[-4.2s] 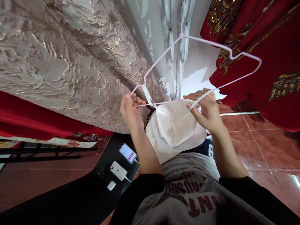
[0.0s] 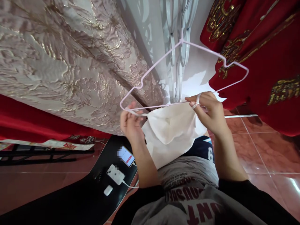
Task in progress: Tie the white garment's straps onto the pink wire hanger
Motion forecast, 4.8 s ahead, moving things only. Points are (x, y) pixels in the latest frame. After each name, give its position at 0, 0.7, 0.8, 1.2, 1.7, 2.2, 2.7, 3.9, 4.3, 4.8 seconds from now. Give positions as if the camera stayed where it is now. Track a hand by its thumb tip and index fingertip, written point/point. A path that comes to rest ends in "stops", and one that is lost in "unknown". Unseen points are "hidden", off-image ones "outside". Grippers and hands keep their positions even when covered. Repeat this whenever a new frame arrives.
pink wire hanger: (182, 74) (180, 75) (180, 75) (179, 74) (179, 75) (184, 73) (184, 72) (176, 74) (179, 74) (180, 75)
white garment with straps: (173, 129) (173, 132) (173, 131) (180, 129) (178, 130) (179, 127) (179, 130) (178, 127) (185, 126) (189, 129)
left hand: (136, 112)/(133, 108) (126, 89)/(131, 96) (122, 91)/(128, 99) (135, 101)/(137, 104) (136, 100)/(138, 105) (150, 105)/(149, 106) (136, 115)/(123, 105) (147, 104)/(152, 108) (147, 104)/(152, 108) (152, 104)/(155, 108)
right hand: (190, 103)/(183, 102) (185, 109)/(180, 104) (183, 110)/(178, 103) (221, 97)/(238, 78) (226, 76)/(226, 64) (184, 103)/(180, 99) (183, 105)/(178, 100) (209, 92)/(212, 80) (234, 86)/(243, 78) (258, 97)/(258, 93)

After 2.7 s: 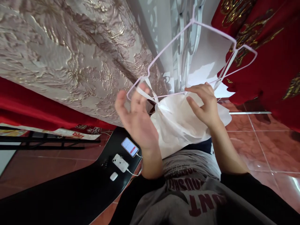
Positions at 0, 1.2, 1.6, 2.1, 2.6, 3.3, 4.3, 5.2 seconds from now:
pink wire hanger: (192, 61) (183, 63) (186, 63) (187, 64) (190, 62) (193, 62) (195, 64) (187, 64)
white garment with straps: (184, 122) (183, 120) (190, 119) (194, 122) (180, 123) (169, 122) (178, 126) (183, 121)
left hand: (140, 104)/(127, 94) (152, 95)/(156, 100) (151, 95)/(155, 100) (157, 95)/(159, 100) (160, 99)/(161, 97) (137, 76)/(120, 64) (150, 95)/(152, 96) (139, 90)/(143, 95)
right hand: (188, 98)/(184, 92) (218, 83)/(223, 70) (248, 76)/(259, 67) (275, 89)/(276, 84) (189, 101)/(187, 92) (186, 100)/(187, 84) (193, 104)/(192, 92) (233, 75)/(231, 65)

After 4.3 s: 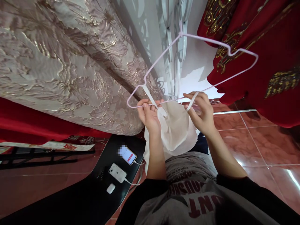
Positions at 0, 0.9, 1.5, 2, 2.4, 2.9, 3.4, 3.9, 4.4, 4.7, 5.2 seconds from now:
pink wire hanger: (184, 70) (177, 70) (176, 70) (169, 71) (167, 72) (169, 70) (175, 70) (178, 70) (172, 70) (175, 70) (175, 70)
white garment with straps: (173, 129) (178, 124) (176, 128) (170, 128) (177, 126) (185, 122) (176, 125) (166, 127) (170, 126) (179, 125) (178, 126)
left hand: (145, 101)/(147, 101) (133, 97)/(137, 101) (119, 100)/(135, 93) (134, 102)/(141, 98) (145, 97)/(150, 102) (147, 99)/(151, 104) (154, 102)/(157, 103) (123, 94)/(119, 88) (128, 97)/(128, 95) (131, 100)/(137, 103) (131, 99)/(136, 103)
right hand: (186, 107)/(184, 95) (219, 79)/(216, 70) (177, 106)/(171, 98) (174, 112)/(166, 102) (207, 90)/(202, 87) (259, 73)/(277, 58) (183, 102)/(180, 96) (188, 103)/(182, 98) (180, 110)/(177, 98) (223, 91)/(225, 86) (217, 70)/(223, 69)

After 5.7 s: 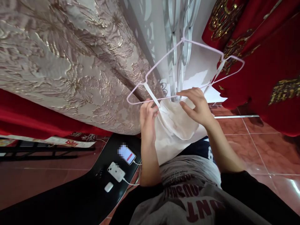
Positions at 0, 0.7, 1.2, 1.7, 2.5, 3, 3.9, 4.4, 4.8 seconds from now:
pink wire hanger: (184, 71) (186, 74) (177, 73) (177, 75) (187, 71) (184, 73) (177, 74) (179, 72) (180, 73)
white garment with straps: (177, 127) (166, 128) (177, 126) (183, 124) (168, 129) (171, 130) (183, 127) (175, 128) (175, 132)
left hand: (145, 105)/(149, 99) (103, 107)/(106, 98) (144, 101)/(150, 103) (139, 99)/(145, 101) (119, 113)/(120, 109) (137, 85)/(139, 95) (131, 100)/(137, 103) (143, 103)/(147, 103) (122, 103)/(138, 98)
right hand: (179, 104)/(173, 97) (181, 112)/(174, 101) (209, 97)/(213, 85) (278, 64)/(296, 54) (191, 100)/(186, 99) (186, 105)/(182, 101) (228, 71)/(225, 79) (180, 107)/(175, 97) (178, 108)/(173, 101)

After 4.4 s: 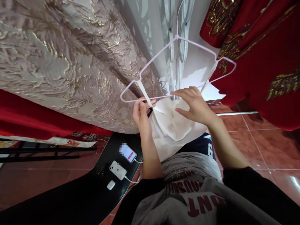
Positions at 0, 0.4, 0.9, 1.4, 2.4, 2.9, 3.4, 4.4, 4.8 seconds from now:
left hand: (142, 101)/(147, 102) (120, 101)/(137, 96) (137, 100)/(145, 100) (141, 98)/(148, 104) (146, 102)/(149, 102) (133, 94)/(127, 88) (131, 98)/(135, 101) (144, 100)/(147, 101) (132, 109)/(144, 117)
right hand: (179, 104)/(174, 95) (177, 105)/(172, 99) (172, 110)/(167, 100) (198, 103)/(204, 90) (189, 96)/(183, 96) (197, 97)/(188, 98) (189, 101)/(183, 99) (184, 101)/(182, 91) (184, 105)/(180, 99)

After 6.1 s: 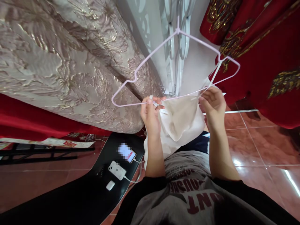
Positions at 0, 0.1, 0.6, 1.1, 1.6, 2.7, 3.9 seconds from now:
pink wire hanger: (177, 67) (176, 67) (182, 66) (185, 66) (179, 65) (181, 66) (184, 64)
white garment with straps: (179, 124) (177, 124) (180, 120) (186, 121) (177, 124) (165, 124) (178, 123)
left hand: (149, 97)/(155, 100) (149, 97)/(154, 100) (153, 96)/(158, 101) (149, 95)/(155, 101) (155, 100)/(155, 100) (106, 103)/(98, 99) (133, 98)/(141, 104)
right hand: (198, 99)/(204, 91) (196, 99)/(200, 95) (240, 62)/(265, 32) (271, 87)/(295, 65) (188, 99)/(182, 95) (197, 98)/(186, 100) (229, 84)/(232, 76)

